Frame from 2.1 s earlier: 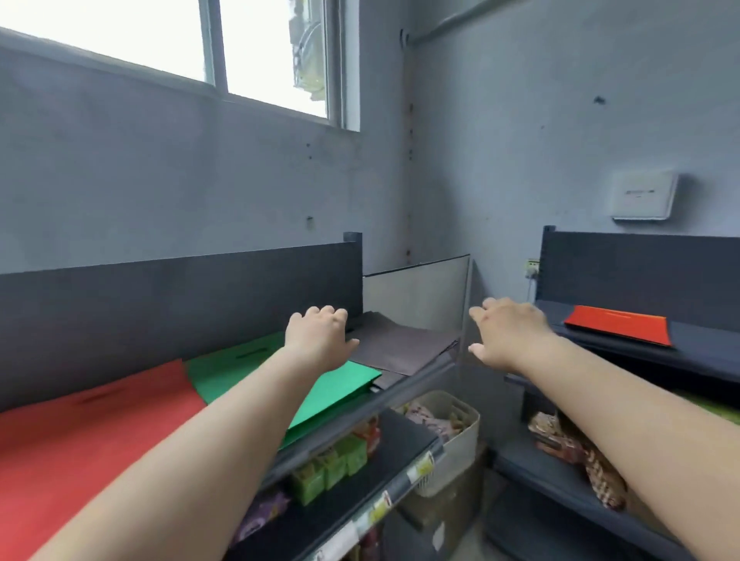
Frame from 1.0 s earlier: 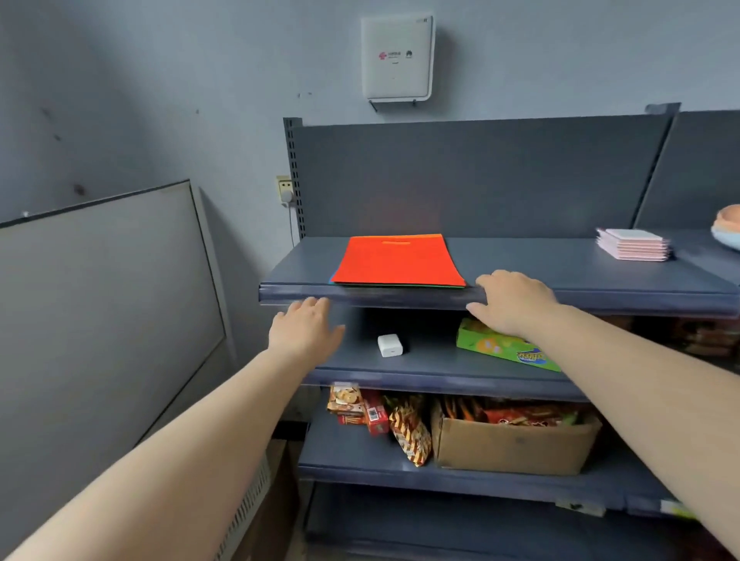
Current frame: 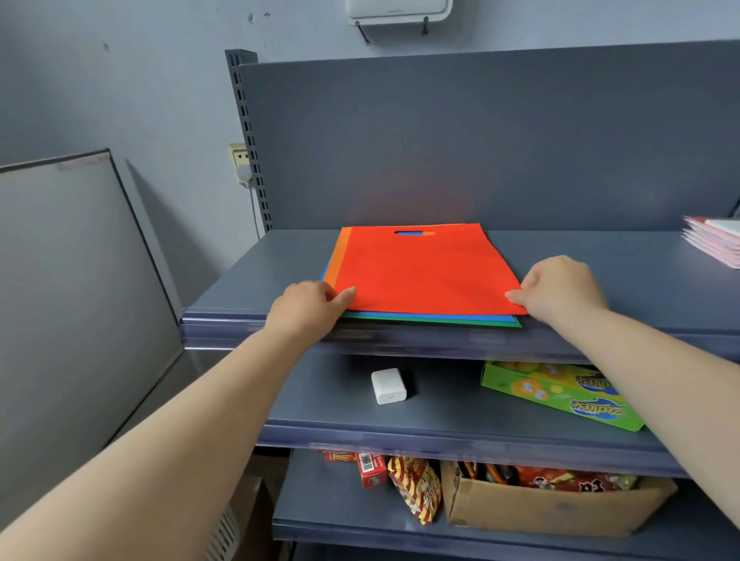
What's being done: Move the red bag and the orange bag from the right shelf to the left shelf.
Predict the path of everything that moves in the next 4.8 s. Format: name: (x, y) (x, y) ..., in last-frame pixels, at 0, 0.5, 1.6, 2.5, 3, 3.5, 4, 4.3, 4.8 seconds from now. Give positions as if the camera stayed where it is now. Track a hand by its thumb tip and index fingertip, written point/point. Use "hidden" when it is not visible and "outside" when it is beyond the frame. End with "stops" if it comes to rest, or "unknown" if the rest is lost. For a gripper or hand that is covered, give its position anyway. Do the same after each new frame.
red bag: (421, 270) (458, 270) (442, 217) hidden hidden hidden hidden hidden hidden
orange bag: (338, 254) (353, 269) (325, 222) hidden hidden hidden hidden hidden hidden
left hand: (354, 286)/(334, 302) (333, 298)/(308, 297) (276, 235)/(283, 235) unknown
right hand: (509, 290)/(523, 298) (570, 281)/(559, 278) (554, 252)/(542, 222) unknown

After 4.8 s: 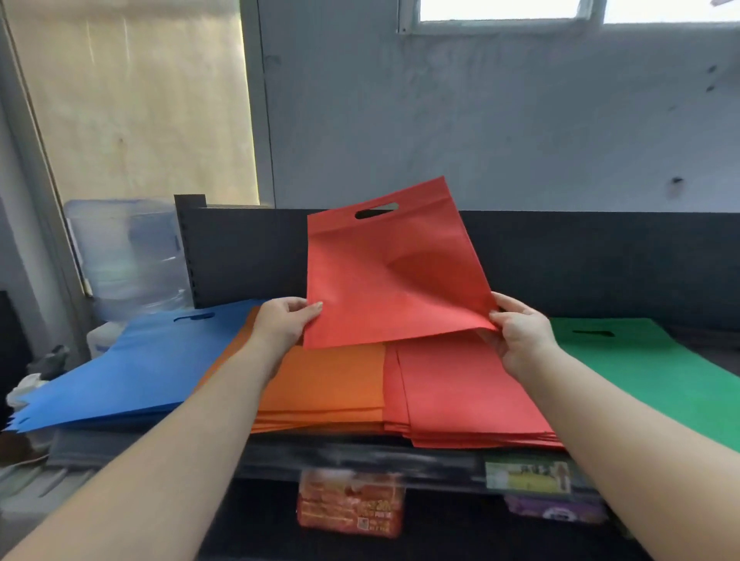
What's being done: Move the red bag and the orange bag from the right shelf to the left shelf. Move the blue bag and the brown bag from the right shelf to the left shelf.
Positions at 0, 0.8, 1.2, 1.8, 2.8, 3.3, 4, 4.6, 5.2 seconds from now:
red bag: (393, 272) (484, 368) stops
left hand: (321, 301)/(324, 311) (424, 357)/(402, 360) (609, 279)/(584, 266) outside outside outside outside outside outside
right hand: (486, 315)/(485, 290) (586, 377)/(590, 370) outside outside unknown

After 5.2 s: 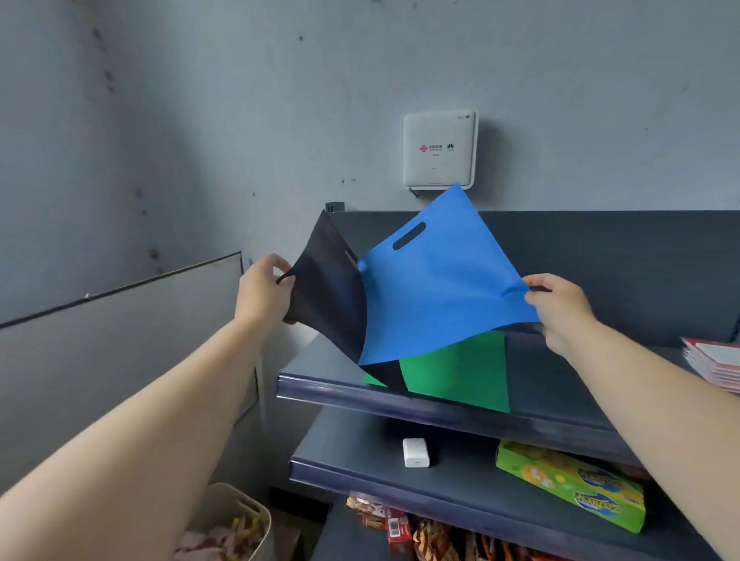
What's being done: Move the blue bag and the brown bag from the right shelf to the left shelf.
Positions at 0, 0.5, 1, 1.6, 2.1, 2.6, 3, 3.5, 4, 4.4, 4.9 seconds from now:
blue bag: (439, 283) (245, 292) outside hidden hidden hidden hidden hidden hidden hidden hidden
brown bag: (331, 289) outside hidden hidden hidden hidden hidden hidden hidden hidden hidden
left hand: (287, 275)/(288, 273) outside unknown
right hand: (533, 301)/(516, 286) (352, 287)/(340, 269) outside unknown

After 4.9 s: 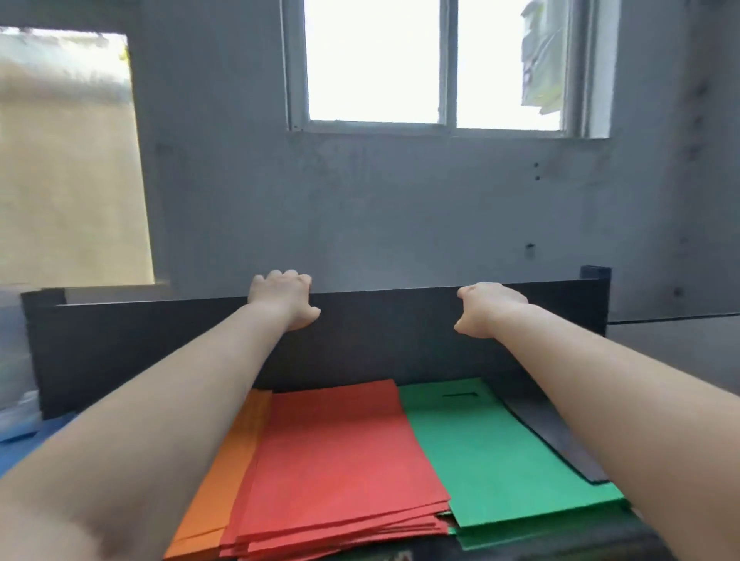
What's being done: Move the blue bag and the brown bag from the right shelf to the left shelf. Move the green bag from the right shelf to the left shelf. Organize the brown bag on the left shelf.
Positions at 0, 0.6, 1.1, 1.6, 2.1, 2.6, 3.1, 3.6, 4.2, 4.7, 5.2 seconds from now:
green bag: hidden hidden outside outside outside outside outside outside (577, 428) (503, 450) (503, 450)
left hand: (317, 304)/(306, 285) outside/(719, 282) outside outside outside outside outside outside (516, 470)/(500, 446) (467, 443)/(441, 425) (652, 431)/(618, 414)
right hand: (469, 317)/(461, 302) outside outside outside outside outside outside outside (647, 441)/(646, 423) (579, 435)/(569, 413) (702, 425)/(694, 409)

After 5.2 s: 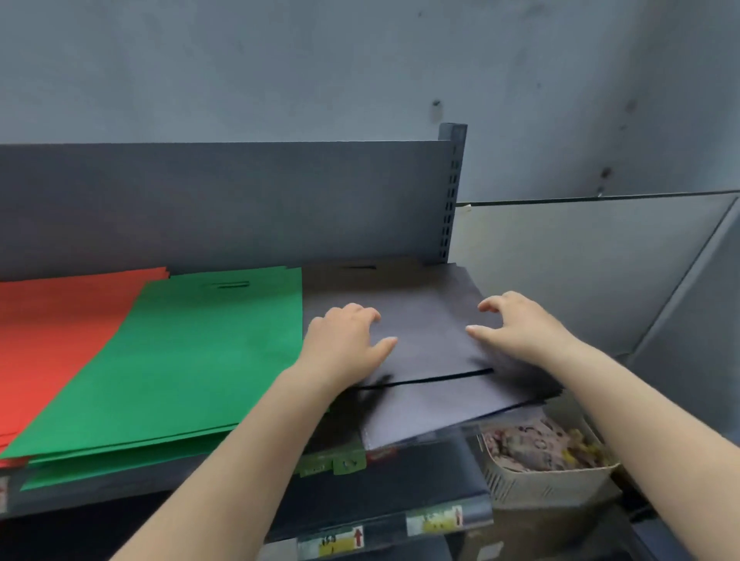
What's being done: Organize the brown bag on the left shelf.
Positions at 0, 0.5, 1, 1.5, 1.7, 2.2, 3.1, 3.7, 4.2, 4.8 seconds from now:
brown bag: (393, 322) (435, 324) (462, 319) (506, 309) (515, 310) (523, 299) (495, 213) (483, 230) (482, 224) (506, 238)
green bag: (191, 359) (191, 359) (191, 359) (233, 349) (242, 347) (223, 335) stops
stack of brown bags: (422, 399) (439, 390) (454, 390) (485, 359) (488, 358) (495, 340) (480, 204) (467, 227) (464, 226) (495, 235)
stack of green bags: (150, 453) (150, 453) (150, 453) (273, 393) (294, 395) (436, 353) stops
left hand: (394, 334)/(379, 312) (456, 362)/(444, 339) (429, 329)/(423, 320) (388, 329)/(375, 315) (389, 329)/(376, 320) (354, 327)/(358, 318) (397, 192)/(375, 169) (392, 171)/(381, 167) (398, 217)/(396, 207) (406, 154)/(355, 85)
right hand: (466, 325)/(478, 305) (473, 332)/(498, 323) (492, 332)/(492, 312) (558, 327)/(550, 303) (564, 326)/(555, 307) (572, 320)/(560, 287) (523, 197)/(543, 167) (512, 209)/(532, 185) (508, 219)/(507, 202) (537, 170)/(586, 111)

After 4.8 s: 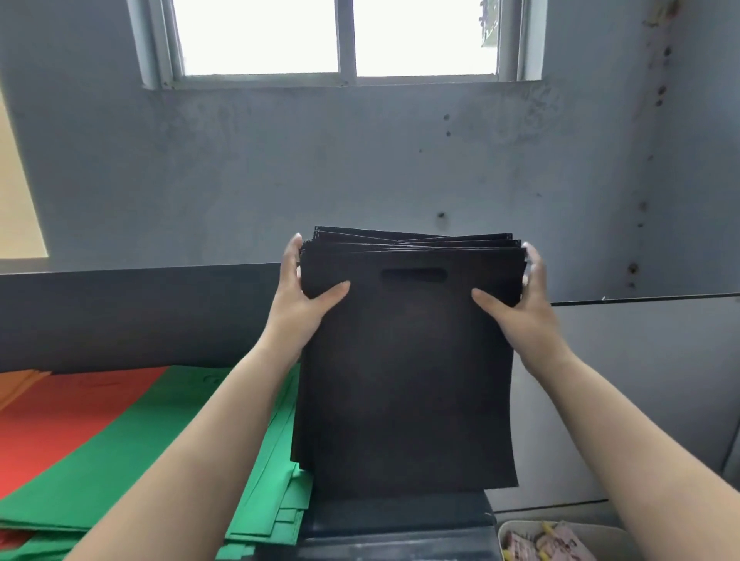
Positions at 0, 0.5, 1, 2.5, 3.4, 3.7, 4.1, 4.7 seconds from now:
brown bag: (410, 364) (410, 368) (428, 367) (418, 359) (410, 314) (392, 356) (405, 352) (411, 354)
stack of brown bags: (410, 359) (410, 362) (428, 361) (419, 355) (410, 310) (392, 353) (405, 350) (411, 351)
left hand: (346, 284)/(306, 234) (349, 266)/(338, 240) (366, 249)/(344, 240) (343, 267)/(331, 232) (343, 240)/(319, 227) (343, 273)/(321, 266) (345, 314)/(326, 292) (353, 297)/(328, 247)
right hand: (472, 292)/(513, 242) (469, 285)/(500, 238) (485, 275)/(518, 240) (473, 277)/(494, 239) (472, 258)/(497, 243) (456, 308)/(473, 284) (457, 304)/(476, 283) (469, 301)/(498, 245)

